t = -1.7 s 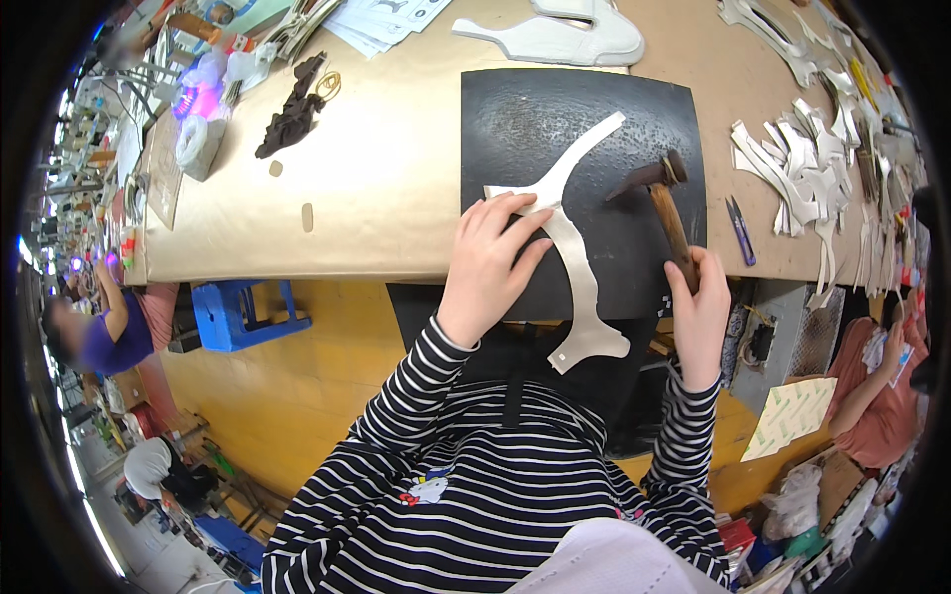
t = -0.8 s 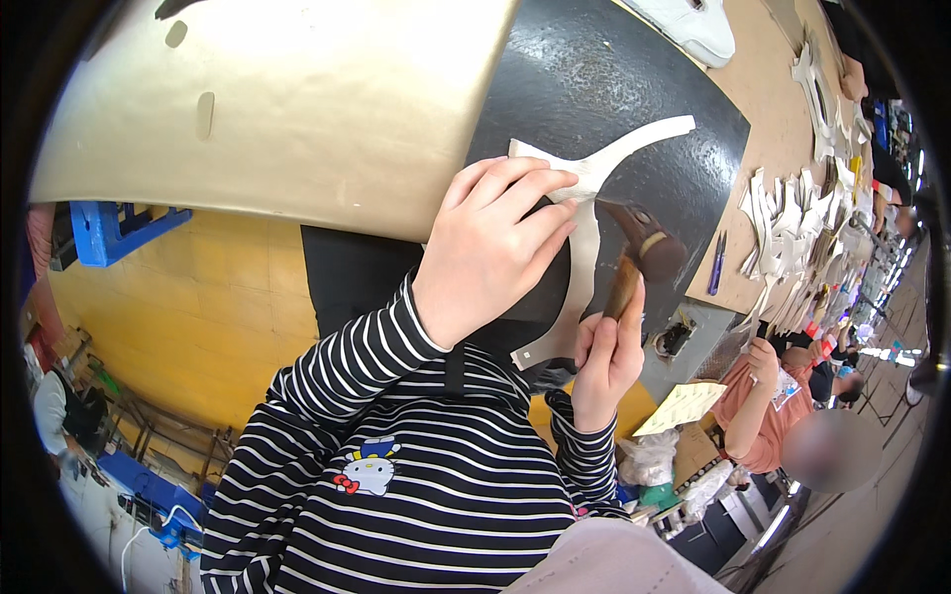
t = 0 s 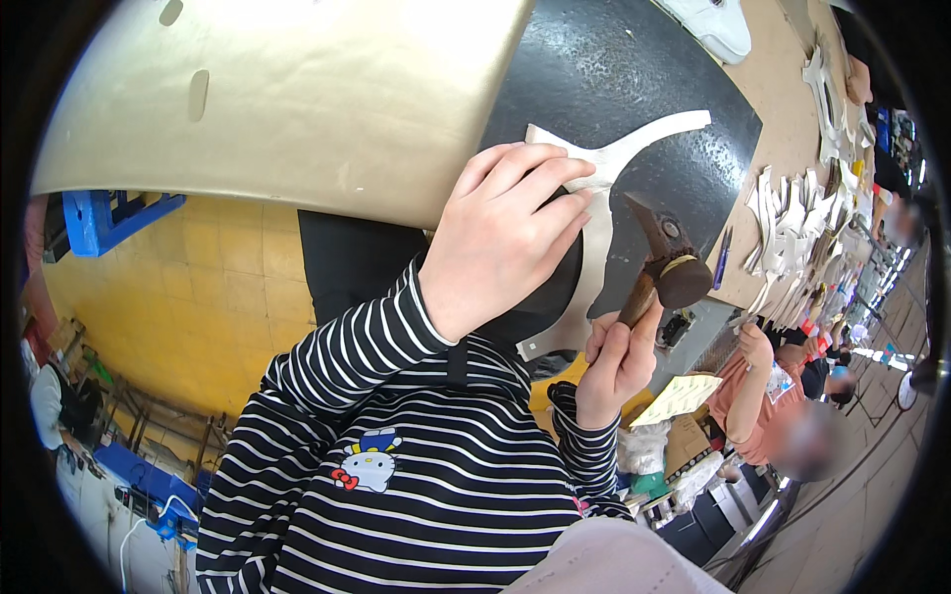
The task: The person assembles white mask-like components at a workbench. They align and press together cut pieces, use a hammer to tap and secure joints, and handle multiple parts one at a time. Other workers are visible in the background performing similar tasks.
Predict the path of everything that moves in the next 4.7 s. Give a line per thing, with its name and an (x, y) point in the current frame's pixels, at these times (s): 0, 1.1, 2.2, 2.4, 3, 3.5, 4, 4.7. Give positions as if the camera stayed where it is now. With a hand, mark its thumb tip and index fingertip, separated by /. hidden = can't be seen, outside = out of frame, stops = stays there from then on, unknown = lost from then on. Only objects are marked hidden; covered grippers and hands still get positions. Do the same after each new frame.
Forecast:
wooden-handled hammer: (654, 279) (631, 259) (645, 266) (640, 258) (664, 282) (656, 276) (659, 273) (684, 258)
left hand: (573, 220)/(585, 200) (574, 218)/(586, 200) (573, 218)/(585, 200) (573, 218)/(585, 200) (573, 219)/(586, 201) (573, 218)/(585, 200) (572, 219)/(586, 198) (572, 214)/(572, 127)
right hand: (608, 317)/(634, 279) (615, 314)/(648, 270) (614, 315)/(649, 273) (614, 310)/(646, 269) (619, 318)/(656, 276) (617, 315)/(652, 272) (617, 313)/(650, 270) (651, 288)/(668, 276)

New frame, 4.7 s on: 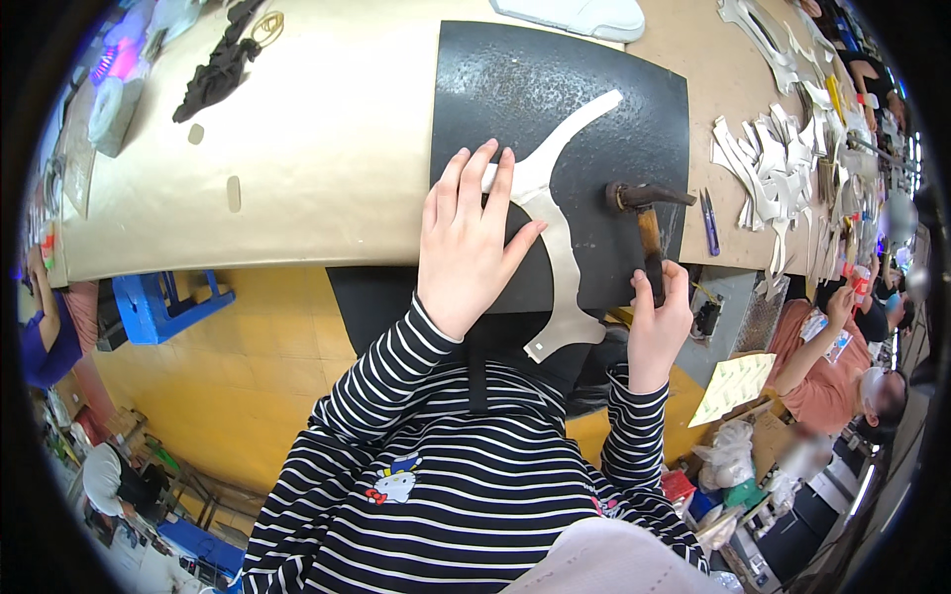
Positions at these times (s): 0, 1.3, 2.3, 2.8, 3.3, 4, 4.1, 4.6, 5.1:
wooden-handled hammer: (648, 227) (598, 205) (671, 156) (681, 175) stops
white Y-shaped cut piece: (535, 196) (533, 198) (527, 200) (590, 337) (606, 337) (606, 348) (607, 350) (609, 348) (599, 327)
left hand: (537, 224)/(505, 153) (460, 204)/(427, 132) (524, 208)/(508, 170) (580, 317)/(587, 304) (589, 331)/(601, 309) (594, 340)/(601, 321) (594, 343)/(600, 328) (600, 339)/(603, 323) (590, 315)/(598, 299)
right hand: (643, 272)/(657, 256) (611, 248)/(613, 207) (640, 210)/(649, 173) (608, 336)/(598, 328) (621, 336)/(609, 327) (621, 347)/(605, 335) (622, 348)/(607, 336) (625, 349)/(609, 337) (617, 329)/(604, 323)

